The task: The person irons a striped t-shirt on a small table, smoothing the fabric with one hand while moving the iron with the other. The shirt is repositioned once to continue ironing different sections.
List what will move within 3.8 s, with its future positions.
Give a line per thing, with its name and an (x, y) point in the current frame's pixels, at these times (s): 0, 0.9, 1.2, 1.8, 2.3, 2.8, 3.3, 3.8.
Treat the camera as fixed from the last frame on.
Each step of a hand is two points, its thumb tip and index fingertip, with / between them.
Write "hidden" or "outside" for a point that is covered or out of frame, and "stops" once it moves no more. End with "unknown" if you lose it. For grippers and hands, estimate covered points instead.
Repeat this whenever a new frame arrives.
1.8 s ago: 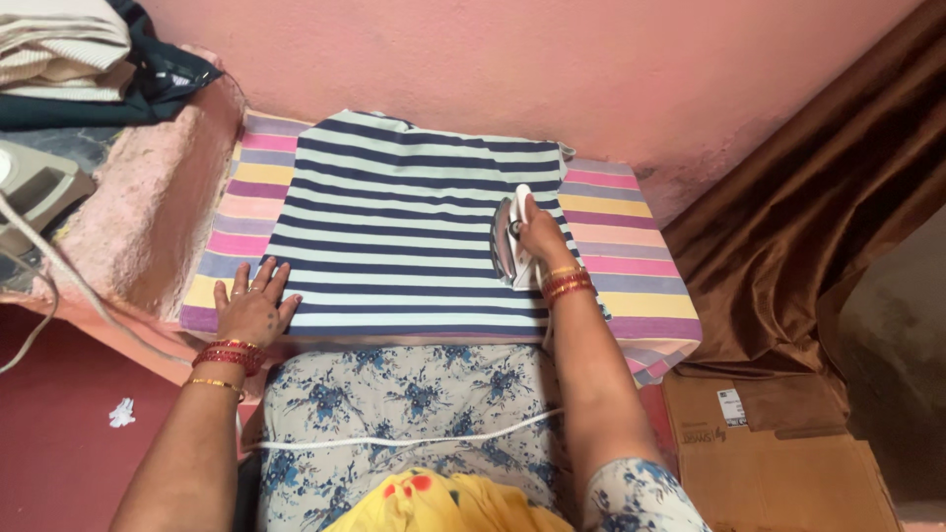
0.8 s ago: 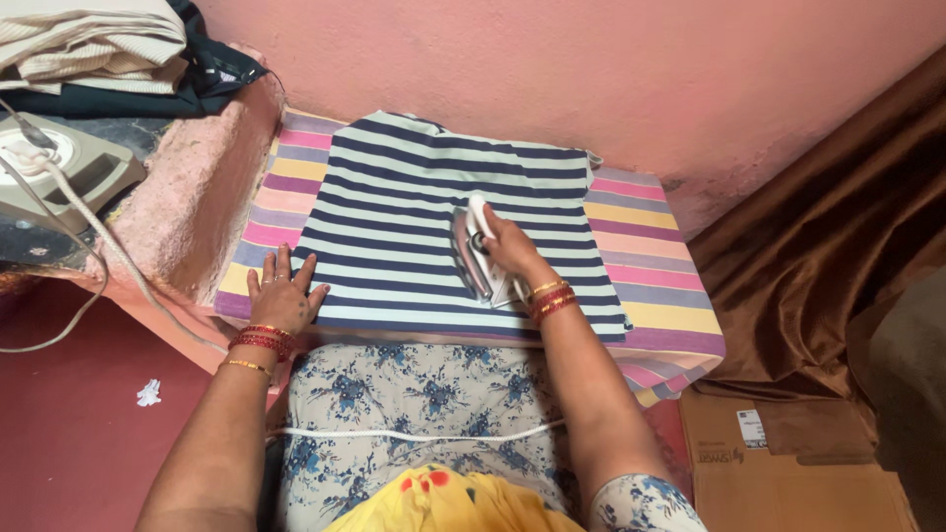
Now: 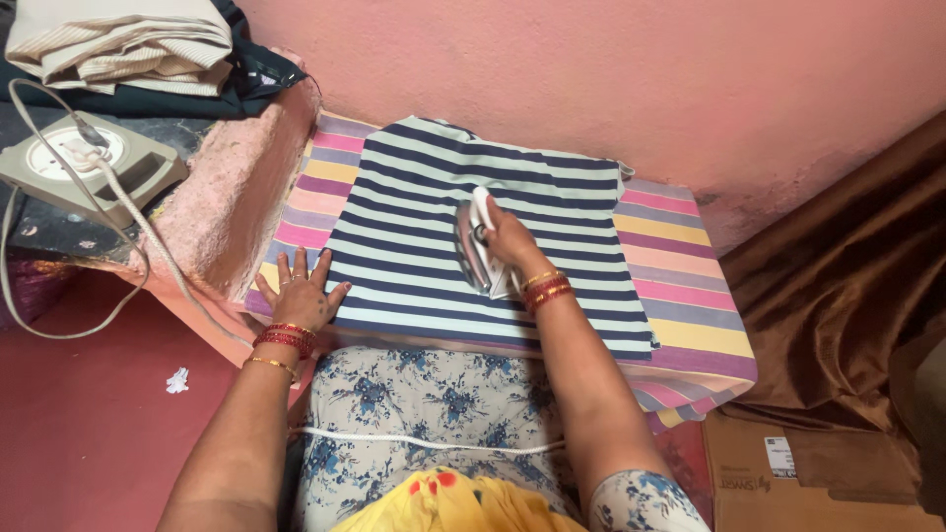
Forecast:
white and chrome clothes iron: (479, 242) (427, 245) (417, 228) (387, 241) (388, 197) (362, 230) (350, 256) (351, 282)
left hand: (349, 285)/(327, 251) (349, 287)/(316, 251) (339, 279)/(312, 252) (338, 276)/(312, 252) (338, 277)/(313, 253) (318, 266)/(295, 241) (292, 259)/(289, 248) (287, 264)/(292, 261)
right hand: (485, 230)/(488, 193) (434, 235)/(431, 196) (421, 213)/(420, 175) (392, 228)/(384, 187) (387, 182)/(389, 145) (362, 218)/(359, 178) (355, 243)/(351, 205) (353, 268)/(352, 225)

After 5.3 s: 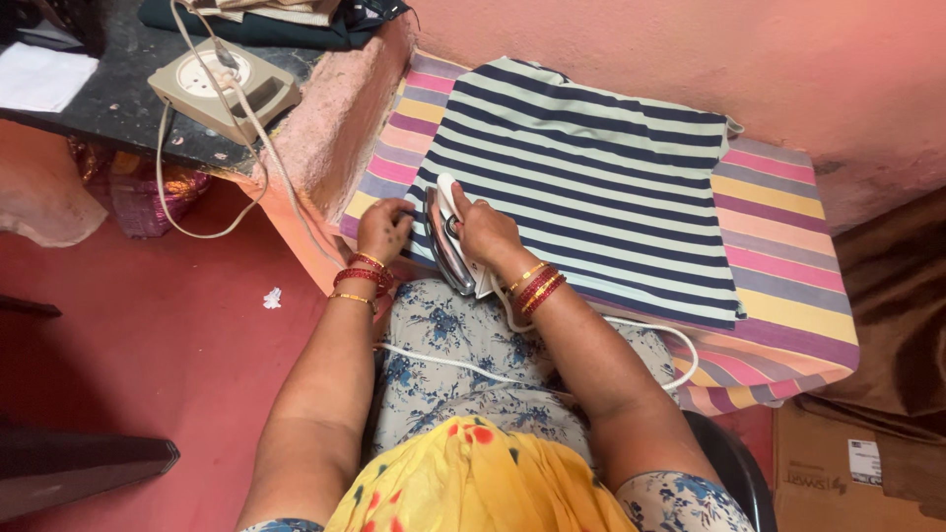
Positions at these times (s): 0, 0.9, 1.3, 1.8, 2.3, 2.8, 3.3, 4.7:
white and chrome clothes iron: (452, 236) (517, 236) (544, 238) (569, 244) (594, 254) (618, 261) (630, 261) (678, 276)
left hand: (411, 221)/(410, 208) (468, 255)/(462, 222) (468, 258)/(459, 223) (469, 261)/(464, 225) (466, 264)/(462, 229) (466, 268)/(463, 230) (475, 271)/(490, 259) (469, 272)/(468, 267)
right hand: (456, 225)/(455, 183) (524, 226)/(534, 188) (553, 227)/(563, 191) (580, 234)/(593, 198) (606, 243)/(622, 207) (630, 252)/(650, 217) (642, 250)/(665, 215) (694, 269)/(718, 238)

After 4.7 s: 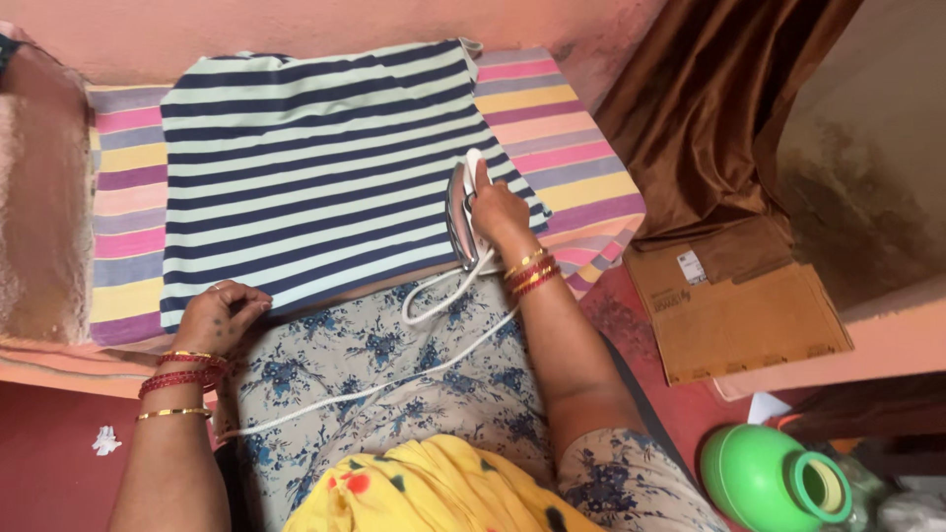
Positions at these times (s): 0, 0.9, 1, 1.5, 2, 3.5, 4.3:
white and chrome clothes iron: (467, 210) (503, 201) (501, 195) (484, 169) (469, 149) (423, 158) (381, 155)
left hand: (265, 307)/(263, 302) (255, 305)/(237, 286) (251, 297)/(231, 274) (253, 295)/(237, 265) stops
right hand: (475, 198)/(482, 160) (512, 191)/(517, 151) (508, 185)/(515, 146) (490, 159)/(495, 120) (475, 135)/(480, 98) (428, 145)/(427, 105) (383, 139)/(379, 97)

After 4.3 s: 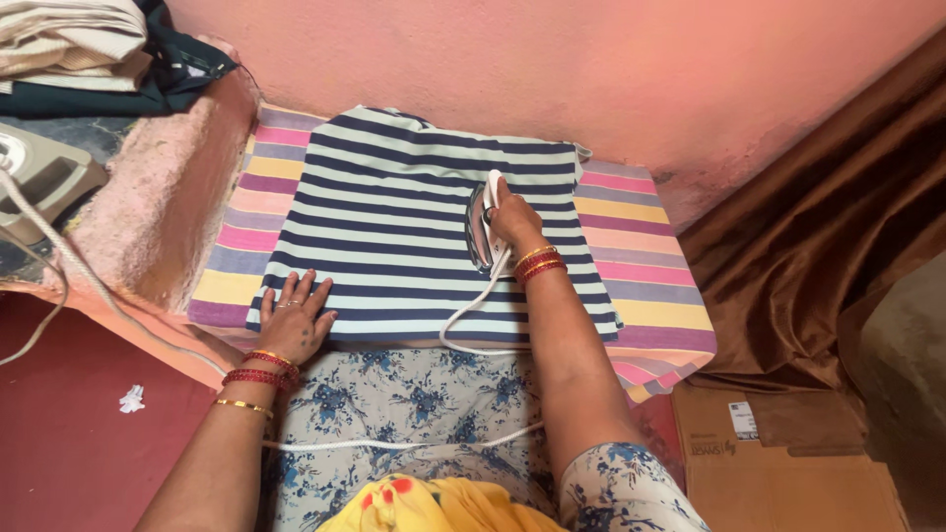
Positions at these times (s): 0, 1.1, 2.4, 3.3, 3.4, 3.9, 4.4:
white and chrome clothes iron: (486, 223) (445, 229) (399, 230) (361, 217) (360, 221) (343, 212) (329, 213)
right hand: (494, 211)/(502, 174) (450, 220)/(457, 182) (400, 218)/(408, 177) (361, 204)/(364, 163) (361, 209)/(363, 167) (343, 199)/(342, 156) (331, 201)/(327, 159)

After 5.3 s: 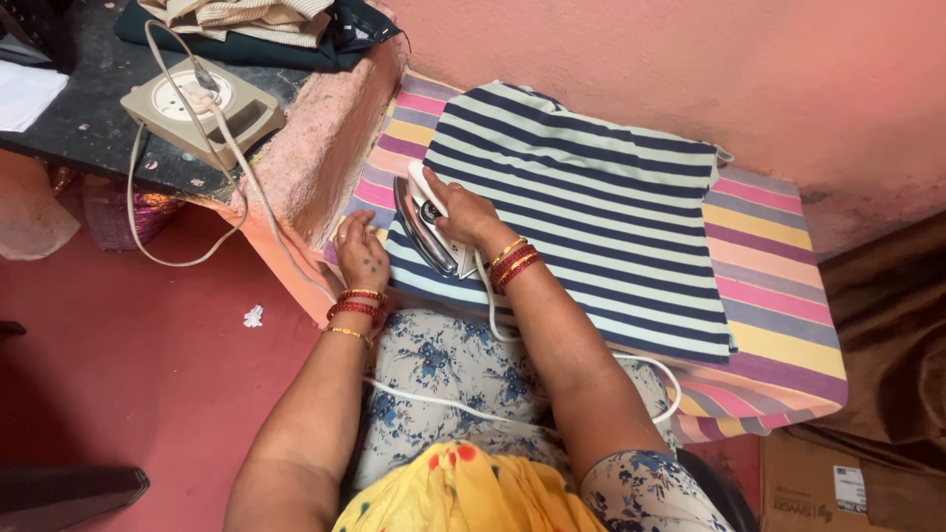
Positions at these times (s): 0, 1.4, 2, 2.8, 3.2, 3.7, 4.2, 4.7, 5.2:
white and chrome clothes iron: (427, 222) (482, 252) (546, 217) (644, 233) (676, 242) (714, 285) (707, 328) (639, 338) (575, 349)
left hand: (368, 234)/(372, 215) (412, 259)/(419, 244) (420, 280)/(443, 253) (417, 281)/(440, 255) stops
right hand: (439, 224)/(424, 166) (476, 243)/(473, 192) (536, 213)/(546, 167) (626, 230)/(645, 189) (661, 236)/(688, 198) (705, 286)/(733, 242) (699, 323)/(709, 268) (624, 325)/(623, 264) (561, 332)/(540, 274)

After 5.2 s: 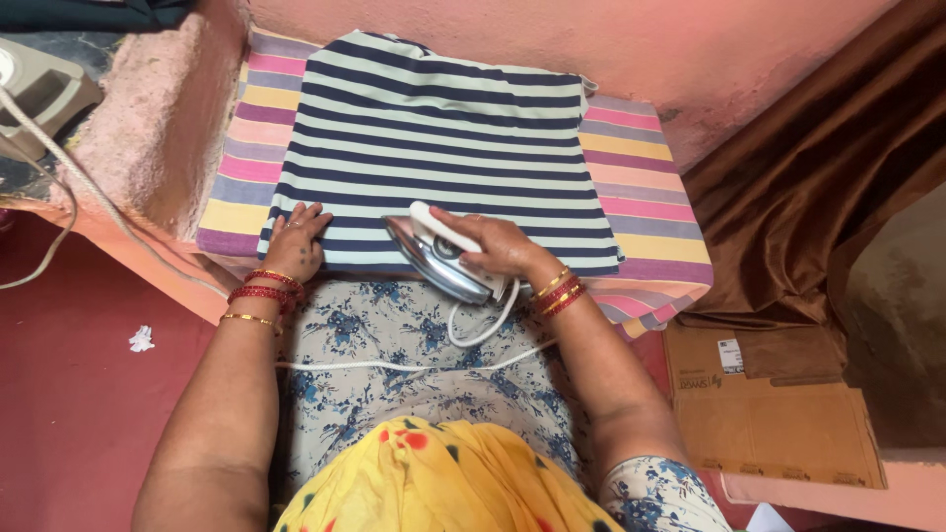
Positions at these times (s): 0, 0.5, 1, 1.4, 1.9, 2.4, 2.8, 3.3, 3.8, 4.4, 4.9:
white and chrome clothes iron: (443, 254) (550, 265) (715, 219) (721, 228) (717, 227) (693, 230) stops
navy and mint striped t-shirt: (439, 158) (439, 158) (439, 158) (439, 158) (439, 158) (452, 165) (438, 169) (433, 168) (449, 136) (441, 249) (433, 236)
left hand: (311, 245)/(328, 216) (308, 242)/(325, 216) (301, 250)/(318, 219) (304, 253)/(321, 221) (312, 249)/(328, 217) (293, 224)/(270, 202) (283, 223)/(275, 211) (281, 203)/(272, 178) (172, 101)/(179, 66) (195, 387)/(215, 378) (275, 226)/(246, 209)
right hand: (461, 262)/(430, 209) (570, 278)/(574, 218) (697, 254)/(718, 233) (683, 252)/(712, 241) (673, 255)/(700, 250) (602, 244)/(617, 234) (578, 235)/(594, 232) (573, 224)/(581, 226) (695, 178)/(696, 157) (642, 386)/(632, 383) (583, 253)/(600, 241)

